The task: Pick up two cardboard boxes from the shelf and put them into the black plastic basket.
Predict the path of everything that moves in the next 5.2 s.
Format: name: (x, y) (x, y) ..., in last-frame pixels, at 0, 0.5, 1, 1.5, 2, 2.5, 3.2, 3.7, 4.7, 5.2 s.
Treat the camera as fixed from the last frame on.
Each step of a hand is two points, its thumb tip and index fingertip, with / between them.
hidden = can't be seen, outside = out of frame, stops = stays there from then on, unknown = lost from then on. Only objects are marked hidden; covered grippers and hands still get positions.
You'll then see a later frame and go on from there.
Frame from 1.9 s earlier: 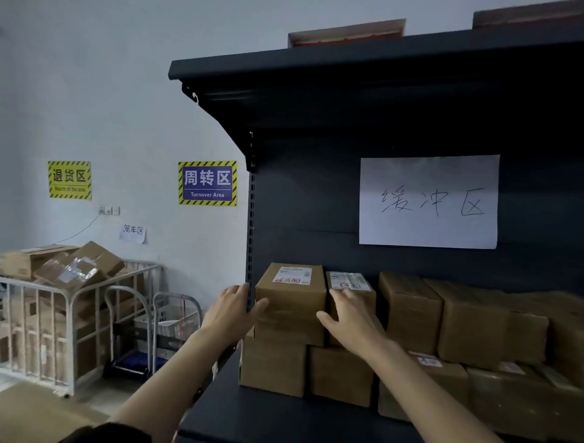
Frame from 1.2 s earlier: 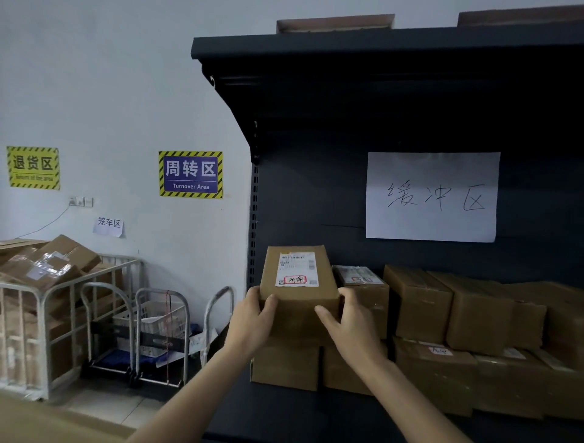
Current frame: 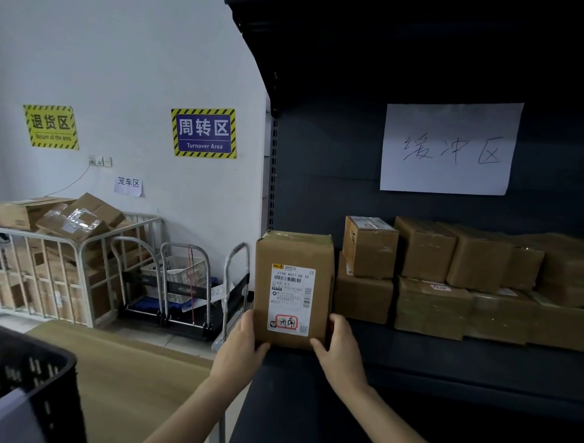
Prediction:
large cardboard box with shipping label: (293, 290) (292, 289) (292, 289) (292, 289) (292, 289) (292, 289) (292, 289) (292, 289) (286, 289) (261, 268)
small taped cardboard box with blue-topped label: (370, 247) (370, 247) (370, 247) (371, 244) (401, 236) (406, 268) (376, 314) (361, 308) (357, 305) (335, 278)
left hand: (268, 338)/(255, 306) (301, 381)/(294, 351) (391, 309)/(378, 270) (366, 260)/(347, 239) (397, 253)/(387, 243) (395, 304)/(390, 291) (359, 356)/(351, 332) (287, 351)/(272, 329) (267, 345)/(256, 308) (247, 331)/(233, 298)
right hand: (311, 336)/(326, 311) (353, 335)/(363, 304) (409, 302)/(419, 276) (392, 249)/(398, 235) (419, 253)/(415, 241) (420, 308)/(423, 281) (388, 363)/(390, 325) (369, 351)/(372, 314) (356, 349)/(363, 307) (343, 308)/(345, 283)

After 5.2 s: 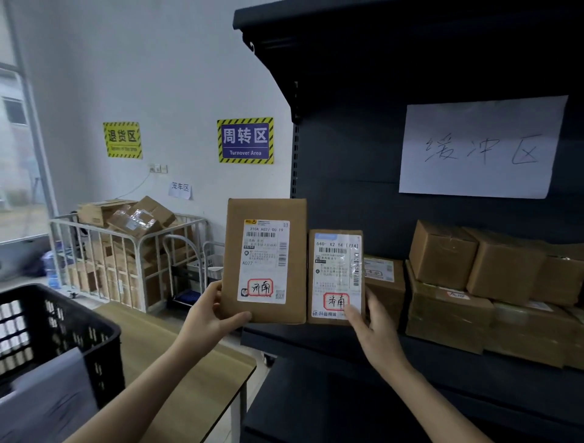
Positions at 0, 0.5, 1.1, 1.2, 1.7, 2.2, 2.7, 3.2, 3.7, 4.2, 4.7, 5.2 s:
large cardboard box with shipping label: (266, 261) (180, 269) outside outside outside outside outside outside outside stops
small taped cardboard box with blue-topped label: (337, 276) (260, 274) (101, 275) (78, 276) (15, 276) (11, 277) (9, 325) (5, 350) (5, 360) stops
left hand: (250, 317)/(239, 286) (165, 332)/(149, 298) outside outside outside outside outside outside outside outside outside outside
right hand: (342, 304)/(345, 281) (266, 301)/(265, 281) (114, 302)/(112, 281) (92, 303)/(89, 284) (33, 295)/(51, 275) (30, 289)/(38, 280) (26, 334)/(34, 330) (22, 355)/(31, 351) (19, 368)/(24, 364) (7, 365)/(17, 348) outside outside

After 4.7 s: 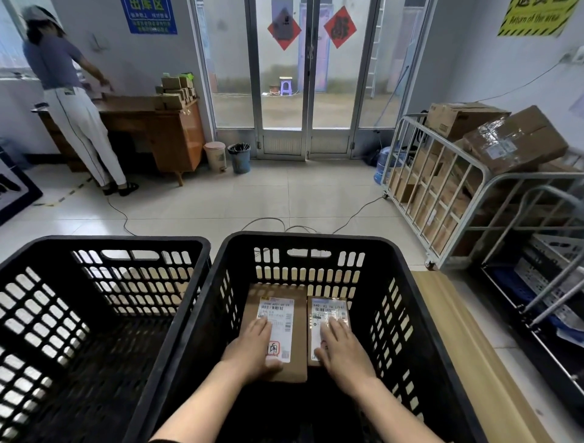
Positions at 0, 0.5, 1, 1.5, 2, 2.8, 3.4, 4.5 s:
left hand: (283, 359)/(268, 313) (284, 359)/(269, 312) (285, 362)/(269, 309) (276, 398)/(269, 358) outside unknown
right hand: (316, 344)/(321, 316) (314, 343)/(320, 315) (315, 351)/(323, 315) (339, 411)/(352, 364) outside unknown

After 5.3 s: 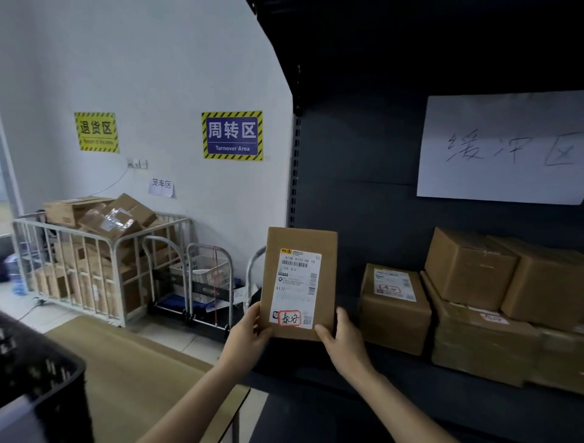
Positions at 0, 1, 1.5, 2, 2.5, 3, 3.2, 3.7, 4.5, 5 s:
large cardboard box with shipping label: (298, 283) (292, 289) (292, 289) (292, 289) (292, 289) (292, 289) (292, 289) (292, 289) (291, 289) (308, 295)
medium cardboard box with shipping label: (394, 307) (395, 305) (388, 318) (390, 320) (391, 316) (375, 309) (372, 308) (359, 298) (362, 300) (385, 306)
left hand: (270, 331)/(269, 303) (374, 297)/(353, 285) (365, 321)/(361, 307) (366, 339)/(362, 343) (369, 374)/(357, 327) (353, 362)/(340, 323) (348, 364)/(334, 323) (275, 340)/(249, 302) (283, 338)/(266, 289) (298, 348)/(279, 296)
right hand: (315, 323)/(323, 308) (415, 324)/(434, 300) (414, 324)/(420, 311) (419, 356)/(424, 334) (419, 382)/(430, 359) (400, 365)/(410, 356) (395, 357)/(406, 347) (370, 345)/(384, 311) (368, 345)/(382, 303) (398, 348)/(413, 307)

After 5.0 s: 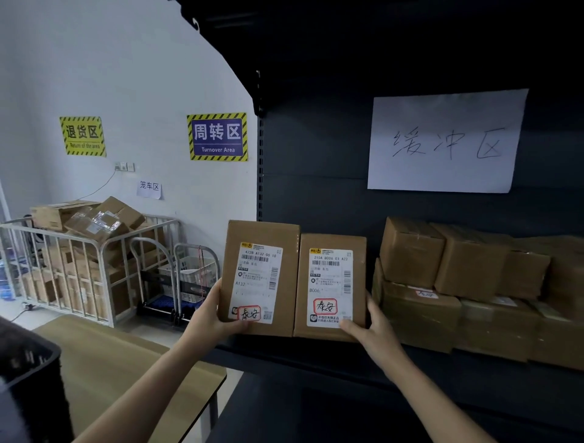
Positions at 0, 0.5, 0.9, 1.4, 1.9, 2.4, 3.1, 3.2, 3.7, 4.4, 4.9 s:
large cardboard box with shipping label: (259, 279) (240, 290) (166, 301) outside hidden hidden hidden hidden outside outside outside
medium cardboard box with shipping label: (331, 287) (318, 292) (264, 293) (52, 360) outside hidden outside outside outside outside outside
left hand: (249, 325)/(235, 281) (235, 349)/(212, 296) (159, 371)/(132, 313) outside unknown
right hand: (336, 322)/(352, 286) (327, 330)/(343, 290) (273, 335)/(287, 291) (50, 428)/(75, 358) outside unknown

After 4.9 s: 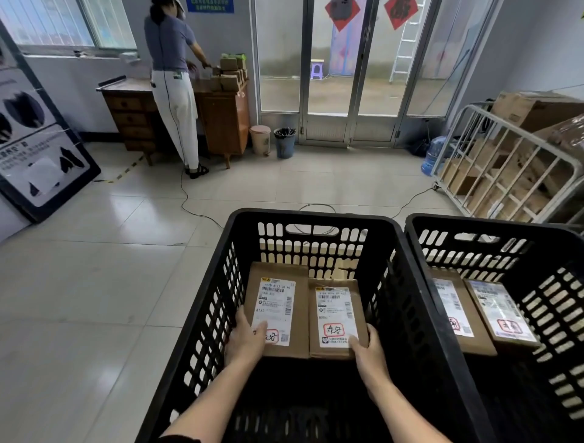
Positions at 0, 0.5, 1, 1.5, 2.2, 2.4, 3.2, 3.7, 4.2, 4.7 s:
left hand: (261, 320)/(240, 302) (268, 320)/(253, 303) (288, 329)/(265, 296) (289, 332)/(269, 298) (294, 329)/(279, 299) (292, 345)/(276, 312) outside unknown
right hand: (351, 337)/(362, 322) (348, 334)/(362, 321) (330, 334)/(345, 307) (329, 335)/(340, 310) (327, 345)/(340, 316) (332, 359)/(346, 327) outside unknown

